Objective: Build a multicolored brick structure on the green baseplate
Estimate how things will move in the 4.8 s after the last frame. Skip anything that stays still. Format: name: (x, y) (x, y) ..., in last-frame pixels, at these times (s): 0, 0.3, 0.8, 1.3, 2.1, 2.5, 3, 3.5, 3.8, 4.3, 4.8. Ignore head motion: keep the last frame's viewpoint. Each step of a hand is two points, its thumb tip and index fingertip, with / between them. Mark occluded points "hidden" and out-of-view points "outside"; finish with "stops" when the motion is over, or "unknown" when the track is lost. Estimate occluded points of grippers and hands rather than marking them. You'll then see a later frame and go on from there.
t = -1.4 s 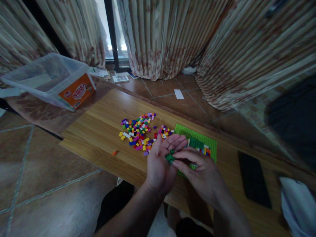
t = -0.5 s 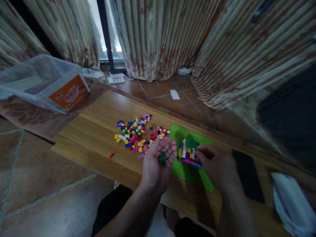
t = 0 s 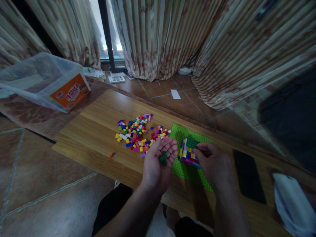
handful of dark green bricks: (163, 157) (163, 158) (163, 157) (164, 159) (171, 162) (163, 160) stops
small dark green brick: hidden hidden hidden hidden (174, 157) (195, 150) (202, 151) (198, 147) stops
left hand: (160, 138)/(170, 140) (161, 139)/(170, 140) (162, 139)/(170, 140) (162, 139)/(171, 141) (161, 136)/(179, 139) (158, 138)/(170, 140) (160, 139)/(171, 141) stops
right hand: (195, 148)/(196, 148) (197, 148)/(197, 148) (197, 147)/(198, 150) (197, 147)/(197, 149) (176, 158)/(169, 154) (193, 152)/(191, 148) (203, 150)/(202, 148) (198, 147)/(196, 149) (199, 148)/(197, 147) (199, 148)/(199, 147) (199, 147)/(200, 146)

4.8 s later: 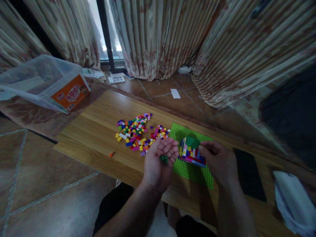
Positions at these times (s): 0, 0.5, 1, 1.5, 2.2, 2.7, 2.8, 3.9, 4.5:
handful of dark green bricks: (164, 159) (166, 159) (162, 159) (164, 162) (165, 163) (164, 163) (164, 163) (166, 158) (171, 154)
right hand: (199, 145)/(200, 145) (171, 160)/(166, 154) (183, 153)/(181, 151) (203, 150)/(200, 148) (201, 146)/(201, 147) (200, 148)/(200, 147) (200, 147)/(201, 147) (170, 161)/(167, 159) (186, 148)/(182, 146)

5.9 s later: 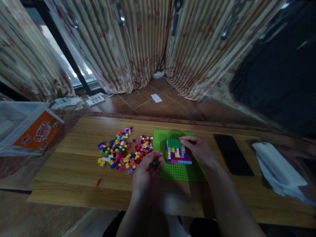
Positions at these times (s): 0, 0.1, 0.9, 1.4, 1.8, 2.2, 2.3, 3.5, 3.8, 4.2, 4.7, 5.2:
handful of dark green bricks: (155, 164) (155, 164) (161, 160) hidden hidden hidden hidden hidden hidden hidden hidden hidden
left hand: (154, 154)/(156, 152) (154, 154)/(157, 152) (142, 149)/(160, 144) (144, 149)/(155, 148) (147, 150)/(156, 150) stops
right hand: (179, 140)/(179, 140) (179, 140)/(179, 141) (160, 162)/(155, 163) (190, 143)/(190, 142) (183, 143)/(182, 143) (184, 142)/(183, 140) (184, 142)/(183, 140) (199, 132)/(202, 132) (151, 149)/(150, 147) (116, 151)/(114, 151) (125, 151)/(123, 152) (125, 152)/(125, 152)

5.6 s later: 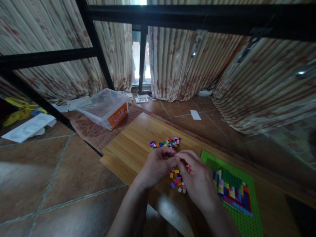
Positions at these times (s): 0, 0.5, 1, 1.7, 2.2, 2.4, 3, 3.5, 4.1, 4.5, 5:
bunch of dark green bricks: hidden hidden hidden (148, 152) (150, 152) (150, 152) (153, 153) (152, 153) (151, 154) (154, 152) (147, 153)
small green brick: hidden hidden hidden hidden hidden hidden hidden hidden (176, 149) (168, 143) hidden
left hand: (183, 158)/(179, 158) (183, 155)/(180, 158) (154, 144)/(155, 140) (152, 140)/(155, 142) (176, 156)/(174, 167) (172, 151)/(170, 161) (157, 141)/(159, 146) (157, 141)/(158, 147) (156, 141)/(157, 148) (154, 140)/(159, 143) (149, 143)/(150, 141)
right hand: (179, 160)/(172, 158) (180, 160)/(178, 159) (176, 155)/(174, 155) (174, 154)/(173, 156) (174, 162)/(171, 164) (177, 160)/(176, 161) (178, 148)/(176, 149) (174, 147)/(171, 143) (177, 150)/(174, 148) (168, 146)/(166, 142) (168, 146)/(164, 147)

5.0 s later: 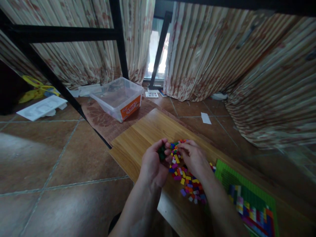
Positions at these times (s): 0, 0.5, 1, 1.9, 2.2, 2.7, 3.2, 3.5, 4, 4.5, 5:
bunch of dark green bricks: (161, 153) (160, 153) (160, 152) (182, 157) (184, 158) (169, 153) (168, 153) (170, 153) (162, 152) (157, 150) (158, 151)
left hand: (164, 142)/(166, 141) (163, 141)/(164, 141) (164, 142)/(164, 141) (199, 152)/(196, 157) (200, 155)/(198, 160) (174, 146)/(174, 148) (174, 142)/(174, 149) (189, 143)/(183, 158) (169, 142)/(170, 146) (161, 141)/(162, 141) (162, 140)/(163, 141)
right hand: (180, 148)/(176, 148) (182, 146)/(177, 141) (188, 152)/(184, 150) (202, 152)/(199, 153) (200, 150)/(195, 153) (198, 160)/(197, 162) (188, 150)/(185, 150) (193, 155)/(188, 157) (190, 152)/(188, 152) (176, 152)/(173, 151) (178, 146)/(171, 143)

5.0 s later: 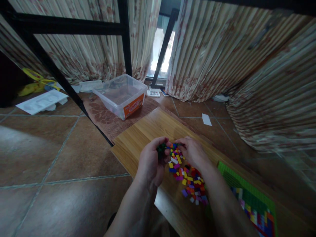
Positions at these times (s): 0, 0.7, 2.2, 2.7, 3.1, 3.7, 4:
bunch of dark green bricks: (161, 150) (159, 149) (165, 150) (155, 148) (155, 149) (157, 149) (158, 149)
left hand: (165, 140)/(167, 141) (159, 140)/(162, 140) (170, 141)/(171, 144) (158, 136)/(160, 137) (159, 137)/(161, 137) (161, 137)/(163, 138) (162, 137)/(163, 139)
right hand: (180, 146)/(173, 143) (179, 139)/(175, 139) (194, 156)/(192, 156) (171, 152)/(168, 149) (172, 155)/(168, 153) (171, 157)/(171, 156) (172, 157)/(171, 157)

